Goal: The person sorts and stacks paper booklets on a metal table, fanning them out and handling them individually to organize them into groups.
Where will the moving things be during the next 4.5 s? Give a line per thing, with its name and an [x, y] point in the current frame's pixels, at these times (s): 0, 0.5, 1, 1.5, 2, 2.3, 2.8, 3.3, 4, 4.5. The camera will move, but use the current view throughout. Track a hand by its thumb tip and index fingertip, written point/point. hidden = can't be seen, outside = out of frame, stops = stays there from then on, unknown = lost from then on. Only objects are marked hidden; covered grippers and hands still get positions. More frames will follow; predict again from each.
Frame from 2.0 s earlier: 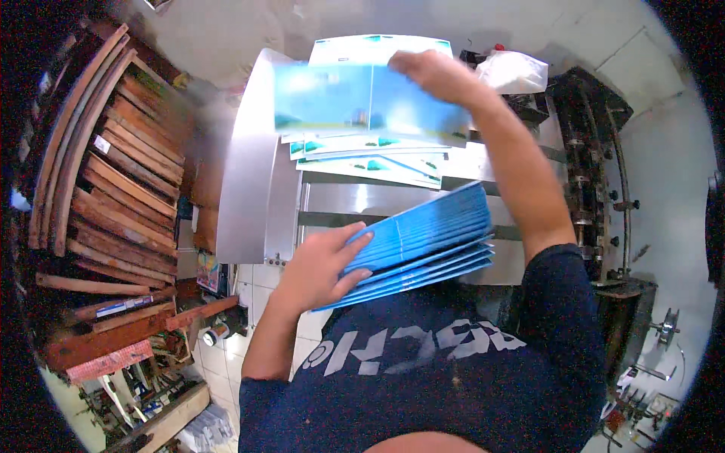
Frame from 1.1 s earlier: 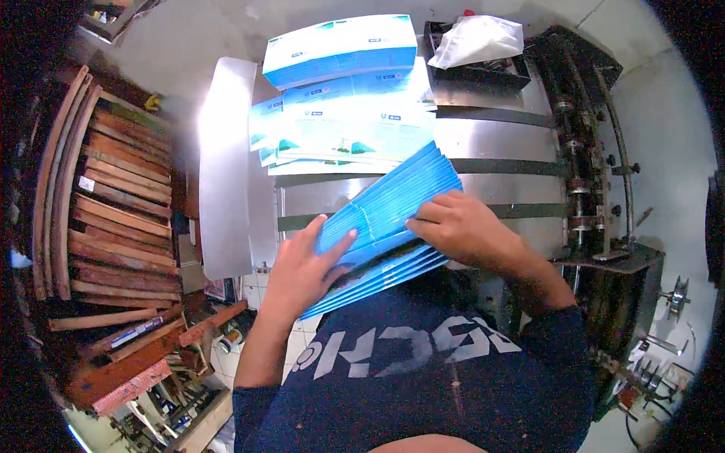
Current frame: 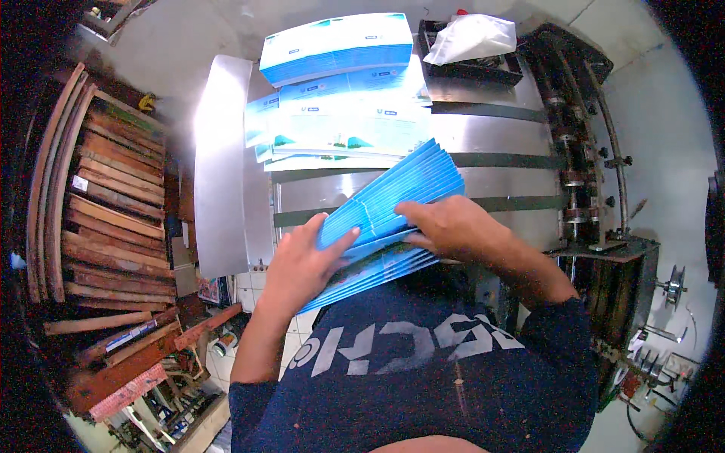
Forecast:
bundle of blue booklets: [379, 221] [387, 222] [381, 232] [381, 228] [381, 232] [389, 233] [381, 234] [381, 230] [380, 241] [395, 239]
blue printed booklet: hidden [364, 71] [338, 109] [338, 109] [338, 109] hidden hidden hidden hidden hidden
blue printed booklet: hidden hidden hidden hidden hidden [394, 111] [337, 143] stops
blue printed booklet: hidden hidden hidden hidden hidden hidden hidden hidden [393, 223] [336, 108]
left hand: [342, 267]/[356, 231] [343, 275]/[357, 238] [344, 276]/[363, 249] [343, 270]/[363, 245] [345, 271]/[365, 249] [351, 276]/[342, 232] [352, 280]/[367, 252] [344, 272]/[363, 247] [348, 271]/[342, 227] [351, 275]/[350, 231]
right hand: [413, 233]/[416, 223] [456, 55]/[443, 32] [421, 228]/[419, 225] [419, 237]/[426, 227] [422, 237]/[428, 232] [476, 65]/[465, 51] [424, 231]/[420, 227] [420, 237]/[424, 227] [458, 188]/[439, 170] [377, 91]/[368, 59]

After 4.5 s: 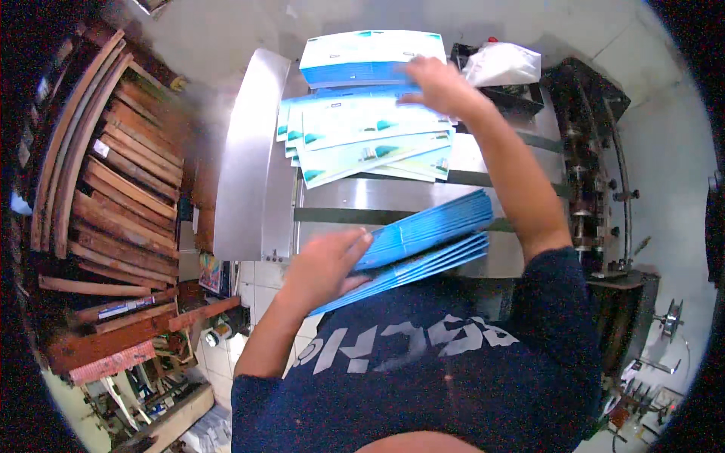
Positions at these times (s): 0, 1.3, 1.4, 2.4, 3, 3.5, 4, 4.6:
bundle of blue booklets: [410, 246] [384, 248] [385, 247] [396, 209] [345, 168] [273, 122] [254, 131] [379, 234]
left hand: [364, 275]/[369, 232] [312, 271]/[310, 258] [325, 266]/[310, 254] [338, 218]/[330, 209] [275, 199]/[263, 191] [206, 185]/[196, 177] [186, 206]/[177, 201] [284, 229]/[275, 215]
right hand: [410, 106]/[405, 75] [456, 247]/[458, 218] [446, 246]/[456, 224] [464, 220]/[470, 205] [433, 228]/[466, 203] [340, 252]/[341, 218] [431, 196]/[460, 174] [436, 259]/[460, 232]

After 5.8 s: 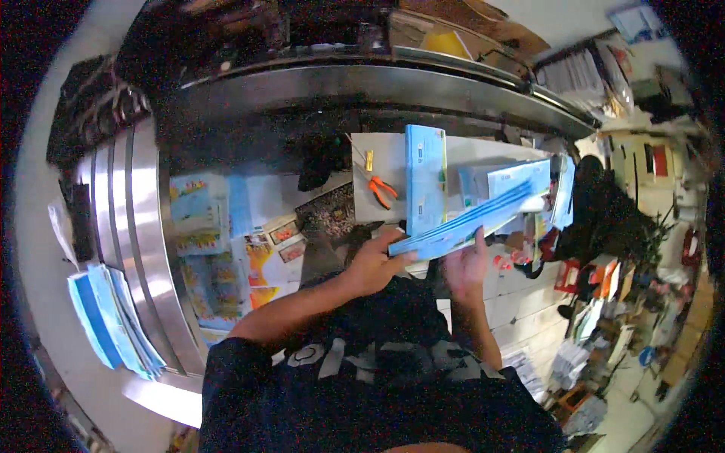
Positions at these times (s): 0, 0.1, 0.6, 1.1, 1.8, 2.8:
bundle of blue booklets: [467, 223] [458, 211] [438, 173] [419, 183] hidden hidden
blue printed booklet: [113, 327] [113, 327] [113, 327] [113, 327] [120, 326] [126, 337]
left hand: [414, 259]/[407, 240] [411, 276]/[412, 253] [275, 299]/[269, 289] [169, 369]/[168, 369] [146, 354]/[149, 368] [152, 367]/[152, 374]
right hand: [488, 227]/[469, 212] [487, 206]/[474, 196] [452, 164]/[456, 162] [417, 137]/[433, 123] [110, 284]/[107, 259] [120, 306]/[114, 284]

